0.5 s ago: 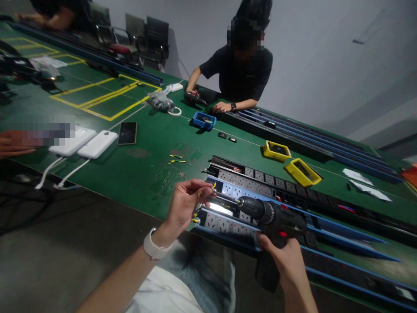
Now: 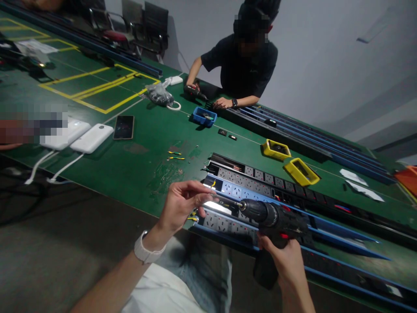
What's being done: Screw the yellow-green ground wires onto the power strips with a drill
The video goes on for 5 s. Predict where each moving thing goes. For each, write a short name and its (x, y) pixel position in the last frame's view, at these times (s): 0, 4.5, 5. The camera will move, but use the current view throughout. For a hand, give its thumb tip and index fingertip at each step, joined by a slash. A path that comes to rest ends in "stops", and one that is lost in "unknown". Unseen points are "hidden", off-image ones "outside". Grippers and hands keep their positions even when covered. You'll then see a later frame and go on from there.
yellow-green ground wire: (211, 186) (207, 170) (207, 170)
left hand: (211, 196)/(211, 193) (205, 173)/(209, 175) (205, 173)/(208, 175)

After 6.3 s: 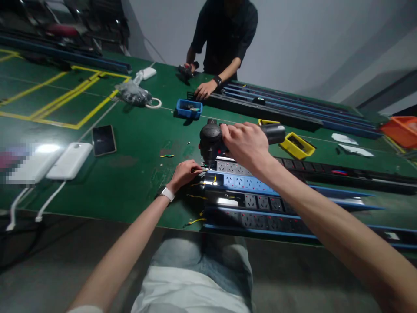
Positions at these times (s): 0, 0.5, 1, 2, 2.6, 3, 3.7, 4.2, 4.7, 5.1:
black cordless drill: (220, 141) (232, 140) (233, 138) (232, 137) (230, 136) (231, 137) (231, 137) (229, 140) (228, 136) (227, 136)
right hand: (229, 140)/(225, 135) (242, 141)/(239, 138) (243, 139)/(240, 137) (242, 139)/(239, 137) (239, 138)/(237, 136) stops

